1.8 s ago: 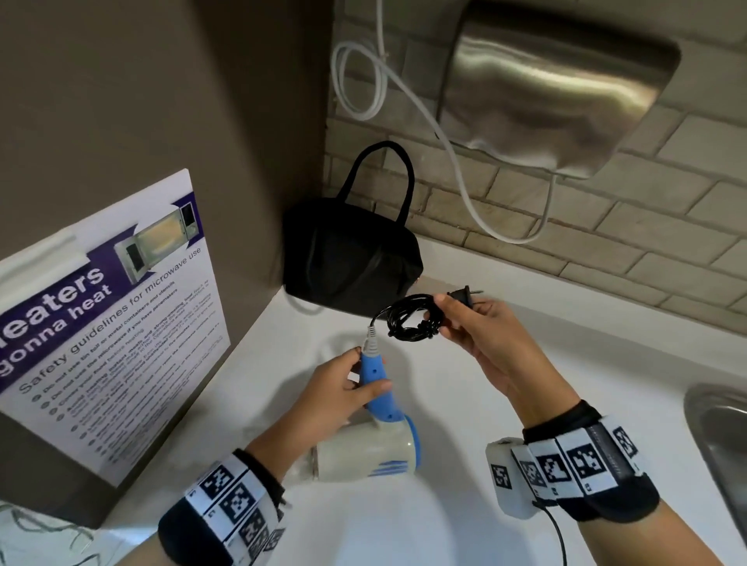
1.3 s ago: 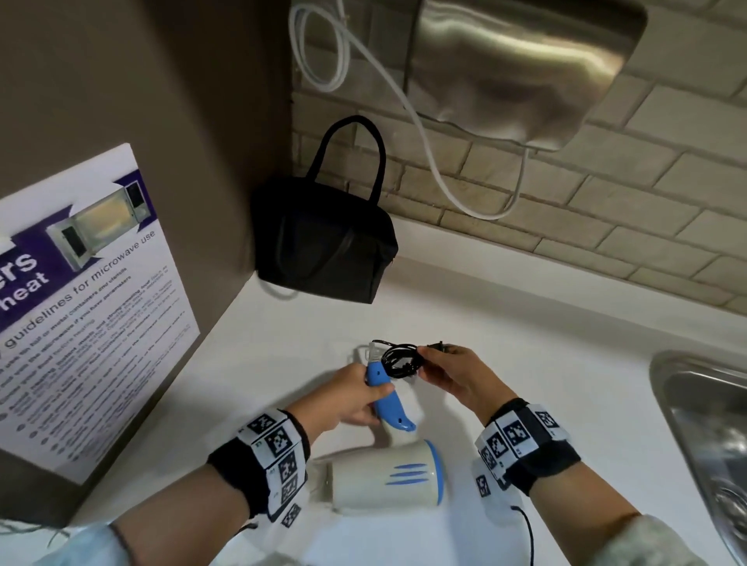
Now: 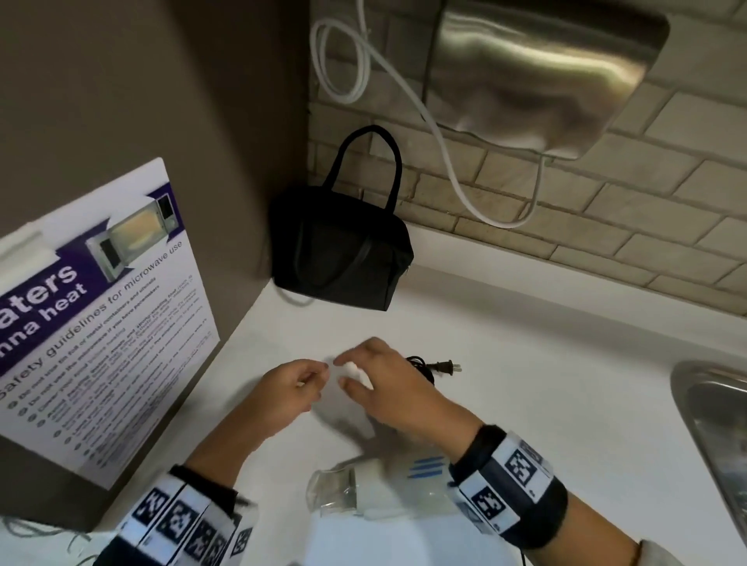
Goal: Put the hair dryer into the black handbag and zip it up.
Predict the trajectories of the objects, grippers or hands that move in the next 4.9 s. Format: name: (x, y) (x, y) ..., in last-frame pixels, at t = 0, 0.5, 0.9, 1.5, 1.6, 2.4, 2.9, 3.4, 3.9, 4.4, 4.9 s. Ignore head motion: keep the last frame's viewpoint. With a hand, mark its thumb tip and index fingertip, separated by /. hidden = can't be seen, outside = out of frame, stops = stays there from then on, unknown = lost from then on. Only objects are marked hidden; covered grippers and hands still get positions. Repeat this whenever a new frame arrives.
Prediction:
black handbag: (340, 249) (332, 250) (326, 295) (275, 374) (276, 375) (288, 369) (286, 363) (280, 359) (269, 364) (269, 382) (273, 349)
left hand: (327, 370)/(332, 371) (285, 370)/(292, 360) (267, 334)/(269, 304) (241, 335)/(242, 304) (240, 336)/(241, 305) (236, 343)/(234, 363) (239, 353)/(231, 374) (212, 376)/(226, 365) (220, 355)/(228, 361) (226, 352)/(231, 369) (224, 347)/(244, 348)
right hand: (344, 378)/(335, 359) (346, 249)/(353, 213) (372, 269)/(363, 263) (330, 346)/(308, 345) (331, 320)/(313, 322) (340, 300)/(347, 299) (351, 286)/(347, 283) (359, 261)/(348, 257) (341, 265)/(330, 261) (341, 307)/(345, 309) (327, 274)/(336, 283)

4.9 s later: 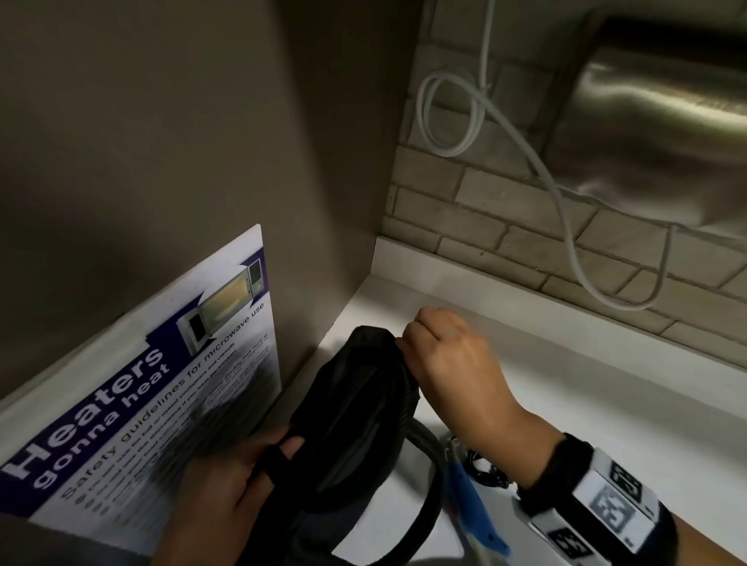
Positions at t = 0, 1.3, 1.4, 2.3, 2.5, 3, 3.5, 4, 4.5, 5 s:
white and blue hair dryer with black cord: (490, 555) (490, 555) (490, 555) (490, 555) (490, 555) (490, 555) outside outside outside outside
black handbag: (344, 438) (355, 418) (358, 419) (343, 434) (344, 441) (365, 462) stops
left hand: (297, 448)/(314, 433) (317, 360)/(305, 407) (317, 363)/(301, 406) (313, 373)/(317, 365) (309, 390)/(298, 363) (413, 466)/(435, 452) outside/(483, 565) outside outside (472, 517)/(516, 549)
right hand: (408, 347)/(419, 362) (284, 489)/(297, 518) (281, 491)/(296, 525) (353, 541)/(330, 488) (397, 533)/(380, 474) (502, 476)/(491, 442) (480, 458)/(478, 421) (503, 471)/(497, 434) (572, 478)/(577, 434) outside/(558, 550)

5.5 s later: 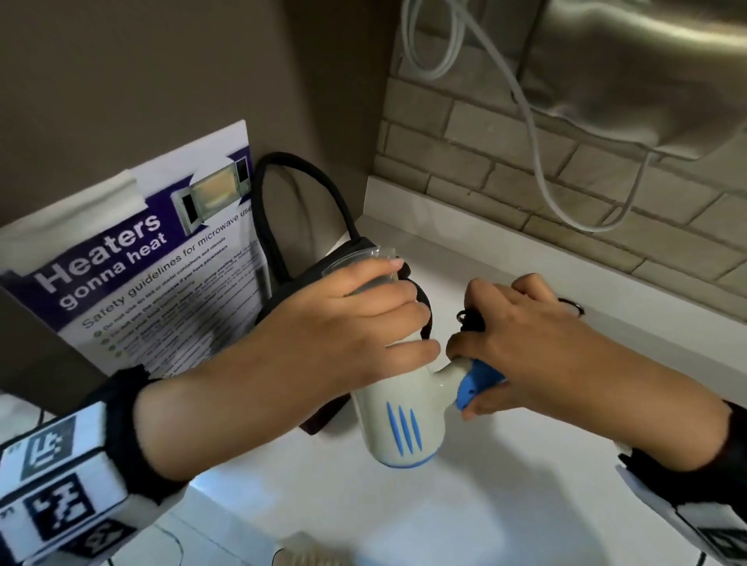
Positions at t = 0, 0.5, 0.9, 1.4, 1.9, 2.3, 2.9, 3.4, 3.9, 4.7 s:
white and blue hair dryer with black cord: (409, 391) (378, 232) (311, 324) (318, 348) (320, 338) (309, 327) (279, 297) (279, 297) hidden hidden
black handbag: (315, 298) (326, 332) (322, 310) (336, 332) (334, 336) (335, 339) (336, 330) (330, 336) (338, 342) (357, 327)
left hand: (388, 314)/(414, 338) (287, 300)/(280, 284) (277, 281)/(279, 292) (290, 284)/(290, 296) (288, 357)/(291, 298) (290, 328)/(275, 296) (291, 295)/(282, 316) (280, 349)/(258, 380) (286, 365)/(289, 384) (298, 316)/(292, 341)
right hand: (464, 431)/(466, 376) (450, 255)/(469, 218) (376, 275)/(367, 281) (361, 344)/(334, 343) (344, 341)/(332, 323) (344, 338)/(365, 350) (351, 298)/(350, 302) (352, 290)/(351, 297) (343, 312)/(342, 325) (315, 322)/(312, 317)

